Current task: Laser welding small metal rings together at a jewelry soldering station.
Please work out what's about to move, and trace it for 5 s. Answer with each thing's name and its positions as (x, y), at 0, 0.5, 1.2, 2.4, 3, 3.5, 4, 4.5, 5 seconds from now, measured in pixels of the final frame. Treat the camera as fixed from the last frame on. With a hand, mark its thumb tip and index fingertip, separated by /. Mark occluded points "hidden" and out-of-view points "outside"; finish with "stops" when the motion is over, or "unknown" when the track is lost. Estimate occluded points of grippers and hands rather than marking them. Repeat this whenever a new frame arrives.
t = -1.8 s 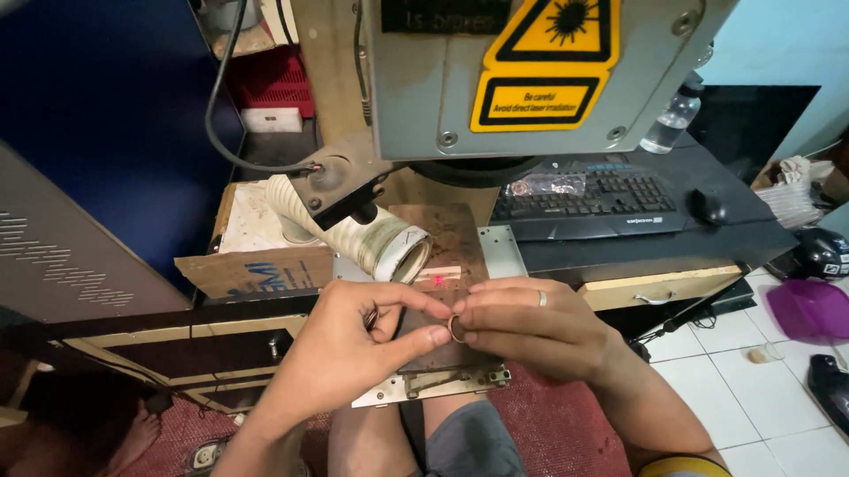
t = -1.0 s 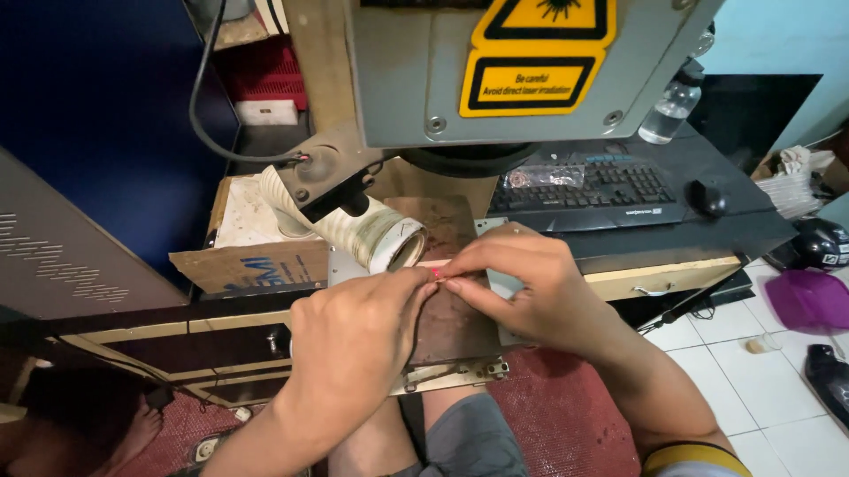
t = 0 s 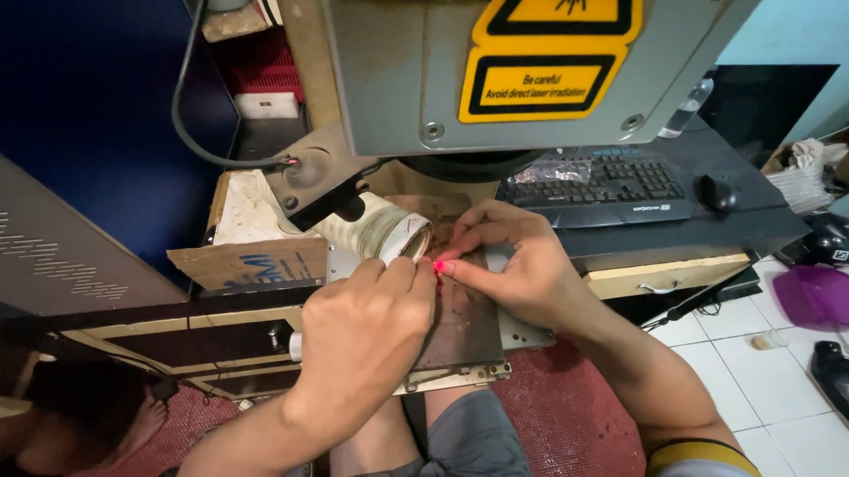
left hand: (401, 274)/(407, 312) (407, 271)/(406, 313) (395, 344)/(373, 297) (372, 323)/(364, 280) (402, 334)/(368, 290) (400, 332)/(374, 295) (398, 333)/(374, 293) (365, 316)/(366, 282) (353, 313)/(364, 286)
right hand: (441, 264)/(448, 261) (443, 267)/(437, 257) (502, 345)/(478, 242) (542, 226)/(558, 189) (506, 338)/(485, 248) (504, 346)/(480, 252) (507, 348)/(485, 252) (525, 243)/(557, 200) (525, 232)/(559, 186)

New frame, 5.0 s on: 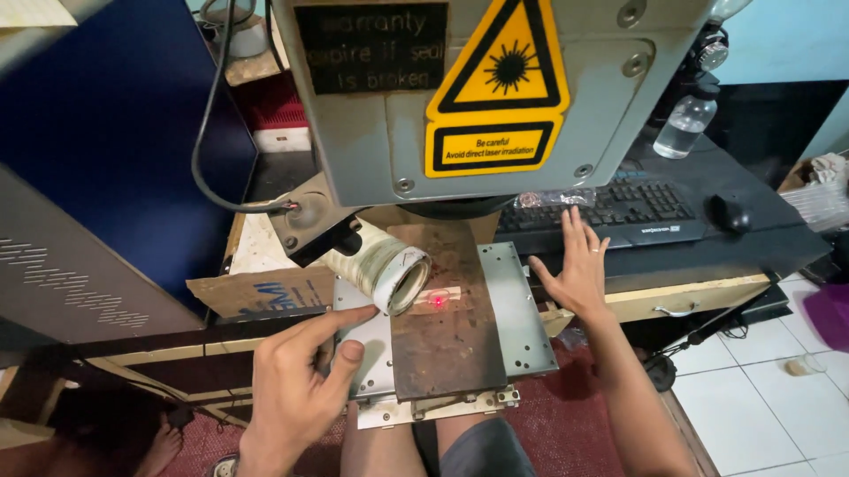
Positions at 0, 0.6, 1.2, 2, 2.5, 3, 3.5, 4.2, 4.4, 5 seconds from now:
small gold ring: hidden hidden hidden hidden (427, 353) (428, 350) (439, 337) (439, 318) (432, 300) (436, 297)
bunch of small gold rings: hidden hidden hidden (394, 360) (394, 369) (388, 361) (370, 350) hidden hidden hidden
left hand: (357, 339)/(370, 313) (354, 340)/(365, 313) (395, 348)/(401, 334) (438, 344)/(447, 291) (429, 355)/(452, 328) (423, 339)/(448, 322) (432, 335)/(439, 335) (432, 329)/(426, 319) (401, 304)/(407, 294) (402, 295)/(408, 337)
right hand: (531, 256)/(565, 210) (537, 255)/(555, 224) (481, 290)/(481, 270) (460, 257)/(464, 250) (450, 355)/(433, 359) (445, 349)/(437, 349) (459, 350)/(447, 344) (446, 320)/(450, 315) (447, 296)/(463, 296) (442, 293)/(449, 288)

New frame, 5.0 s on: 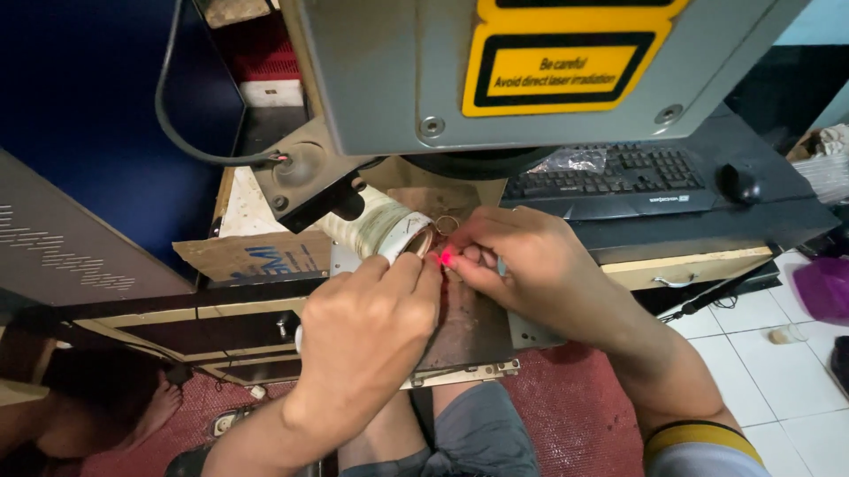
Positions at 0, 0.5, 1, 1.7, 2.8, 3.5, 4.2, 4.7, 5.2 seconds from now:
small gold ring: (443, 262) (446, 264) (443, 263) (443, 263) (443, 263) (443, 263) (443, 263) (443, 230) (443, 230)
bunch of small gold rings: hidden hidden (328, 334) (328, 331) (312, 329) (300, 332) (380, 323) (405, 320) (411, 349)
left hand: (407, 260)/(414, 304) (427, 259)/(418, 289) (403, 340)/(383, 292) (399, 338)/(384, 287) (373, 312)/(369, 280) (361, 301)/(354, 285) (438, 305)/(428, 263) (443, 321)/(451, 229) (456, 347)/(467, 275)
right hand: (450, 259)/(457, 253) (457, 262)/(456, 247) (515, 350)/(493, 241) (531, 308)/(507, 223) (558, 220)/(591, 181) (579, 215)/(590, 189) (444, 241)/(447, 245) (461, 298)/(455, 297) (462, 323)/(444, 328)

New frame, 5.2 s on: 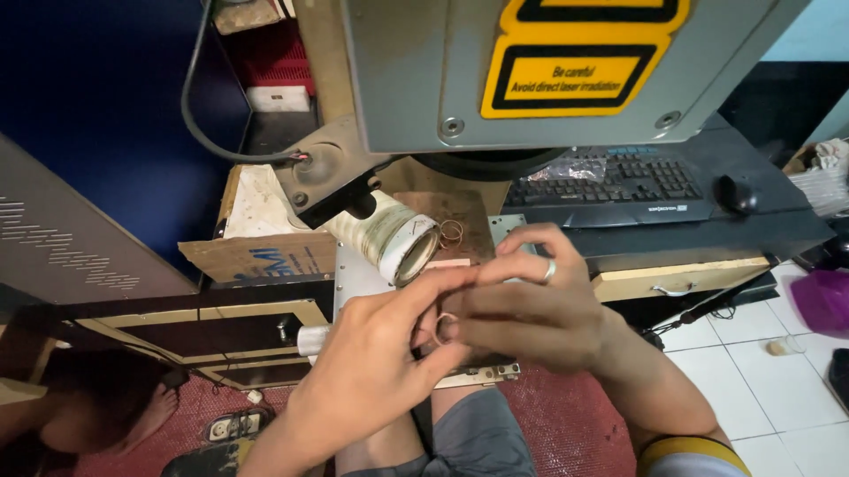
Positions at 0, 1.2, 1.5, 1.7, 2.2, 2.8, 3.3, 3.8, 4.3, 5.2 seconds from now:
small gold ring: (447, 327) (440, 268) (445, 266) stops
bunch of small gold rings: (418, 350) hidden hidden hidden hidden hidden (340, 334) (305, 324) (297, 322) (351, 334)
left hand: (461, 349)/(474, 278) (418, 275)/(421, 264) (421, 267)/(435, 260) (428, 256)/(420, 292) (424, 283)/(429, 273) (410, 338)/(390, 290) (419, 346)/(394, 289) (352, 298)/(362, 274) (360, 294)/(360, 268) (422, 314)/(419, 275)
right hand: (470, 324)/(452, 328) (457, 262)/(462, 257) (456, 261)/(465, 257) (456, 263)/(462, 258) (472, 269)/(470, 238) (515, 344)/(495, 242) (518, 342)/(497, 243) (550, 225)/(580, 183) (557, 229)/(594, 191) (487, 248)/(487, 237)

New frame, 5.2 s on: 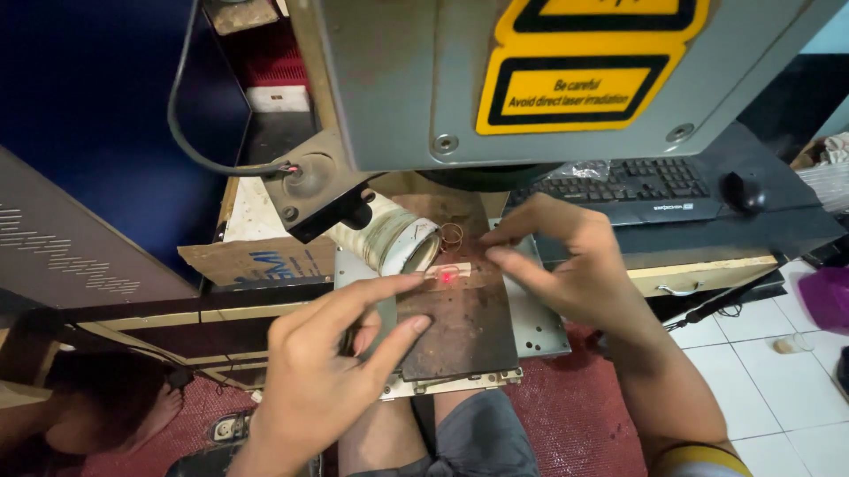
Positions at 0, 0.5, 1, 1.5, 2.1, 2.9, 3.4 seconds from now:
small gold ring: (447, 273) (448, 237) stops
small gold ring: hidden hidden hidden (451, 327) (475, 288) (466, 283) (445, 273)
bunch of small gold rings: (349, 341) (399, 340) (431, 346) (421, 335) (333, 330) (388, 333) hidden
left hand: (422, 319)/(419, 280) (480, 357)/(450, 244) (518, 444)/(476, 228) (491, 351)/(475, 262) (383, 293)/(401, 275) (453, 297)/(451, 283) (435, 278)/(428, 263)
right hand: (488, 250)/(489, 239) (454, 226)/(456, 233) (471, 349)/(448, 352) (465, 324)/(473, 317) (487, 285)/(488, 281) (477, 280)/(479, 277) (458, 266)/(464, 260)

